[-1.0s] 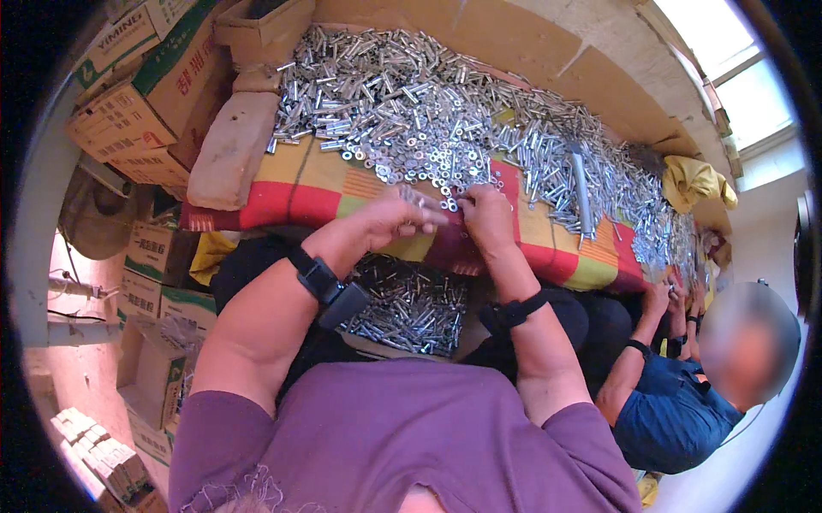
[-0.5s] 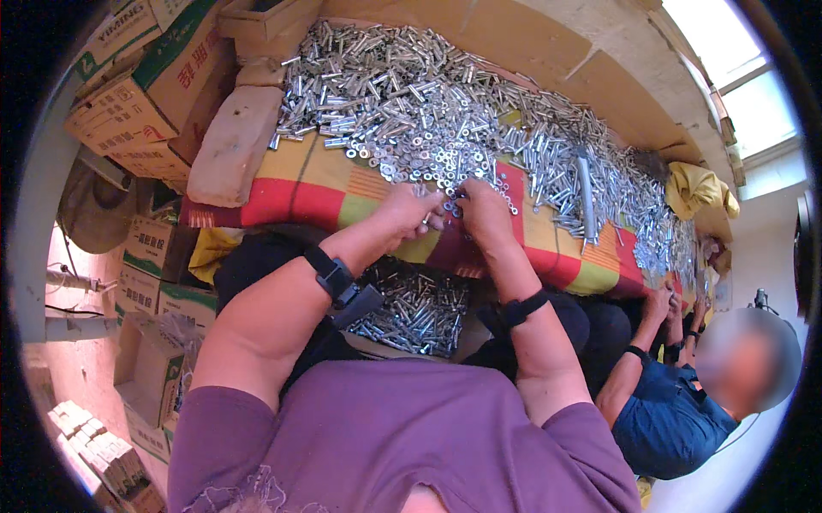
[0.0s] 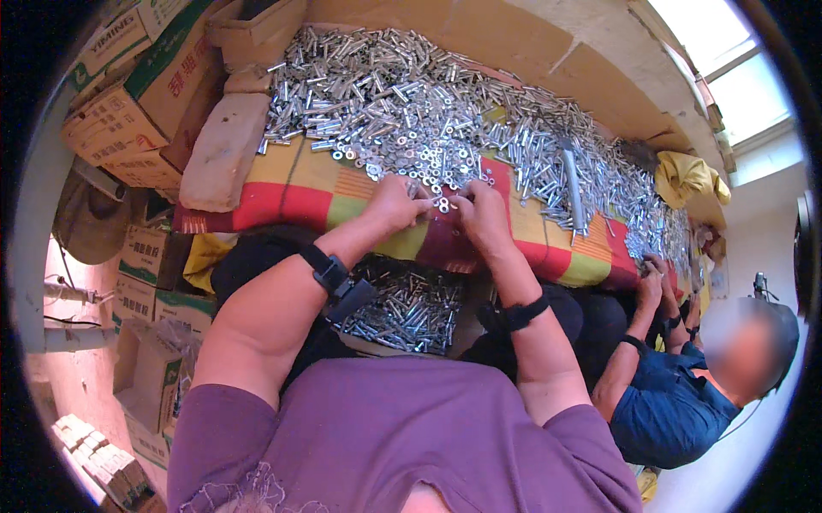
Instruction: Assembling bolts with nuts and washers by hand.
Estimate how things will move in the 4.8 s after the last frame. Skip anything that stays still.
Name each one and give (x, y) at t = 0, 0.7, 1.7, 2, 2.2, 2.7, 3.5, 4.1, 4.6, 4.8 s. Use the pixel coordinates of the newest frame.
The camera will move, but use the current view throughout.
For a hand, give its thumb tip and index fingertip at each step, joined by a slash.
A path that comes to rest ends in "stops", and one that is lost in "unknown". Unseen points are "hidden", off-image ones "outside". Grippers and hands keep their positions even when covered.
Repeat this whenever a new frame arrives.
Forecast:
handful of silver sleeve bolts: (415, 191) (411, 183) (434, 196) (430, 190) (431, 192) (426, 188) (412, 177) (410, 193) stops
left hand: (433, 205)/(429, 208) (433, 197)/(432, 198) (446, 197)/(444, 201) (442, 193)/(441, 198) (438, 186)/(439, 191) (437, 191)/(433, 193) (439, 188)/(434, 194) (422, 197)/(424, 207) (428, 204)/(426, 204) (428, 206)/(429, 205)
right hand: (455, 202)/(466, 196) (452, 189)/(454, 193) (465, 196)/(462, 185) (458, 191)/(453, 184) (456, 184)/(454, 176) (454, 189)/(451, 188) (508, 172)/(464, 161) (459, 198)/(466, 196) (450, 197)/(454, 196) (443, 195)/(442, 198)

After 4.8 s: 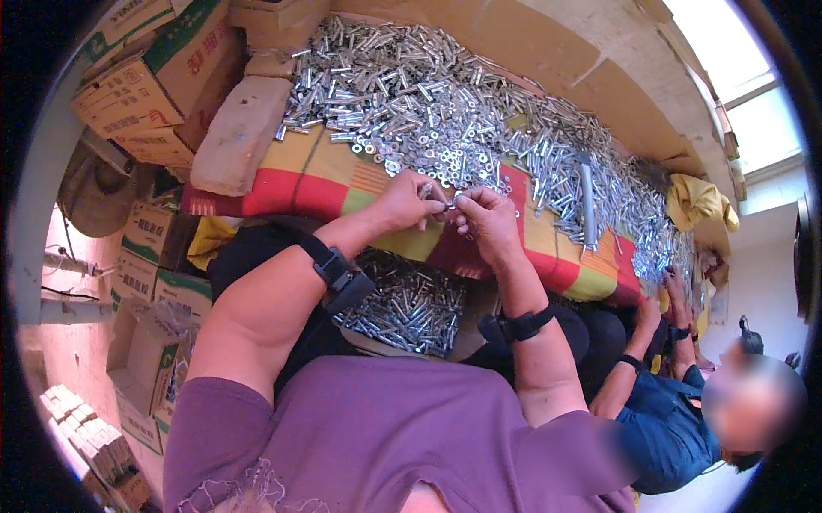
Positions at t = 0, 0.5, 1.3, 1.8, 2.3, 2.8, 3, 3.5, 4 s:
handful of silver sleeve bolts: (428, 194) (429, 187) (438, 196) (456, 196) (427, 198) (423, 188) (426, 190) (441, 203) (453, 199)
small silver hex nut: (457, 200) (460, 189) (458, 198) (478, 201) hidden hidden hidden hidden hidden
left hand: (443, 208)/(444, 207) (437, 201)/(437, 201) (450, 199)/(446, 203) (467, 216)/(463, 215) (437, 195)/(444, 204) (435, 191)/(431, 196) (440, 195)/(434, 201) (450, 212)/(450, 211) (457, 209)/(458, 211)
right hand: (459, 199)/(459, 201) (465, 192)/(466, 187) (462, 196)/(461, 199) (517, 175)/(480, 164) (477, 200)/(483, 196) (463, 205)/(470, 199) (459, 217)/(469, 207) (467, 204)/(467, 208) (471, 205)/(469, 205)

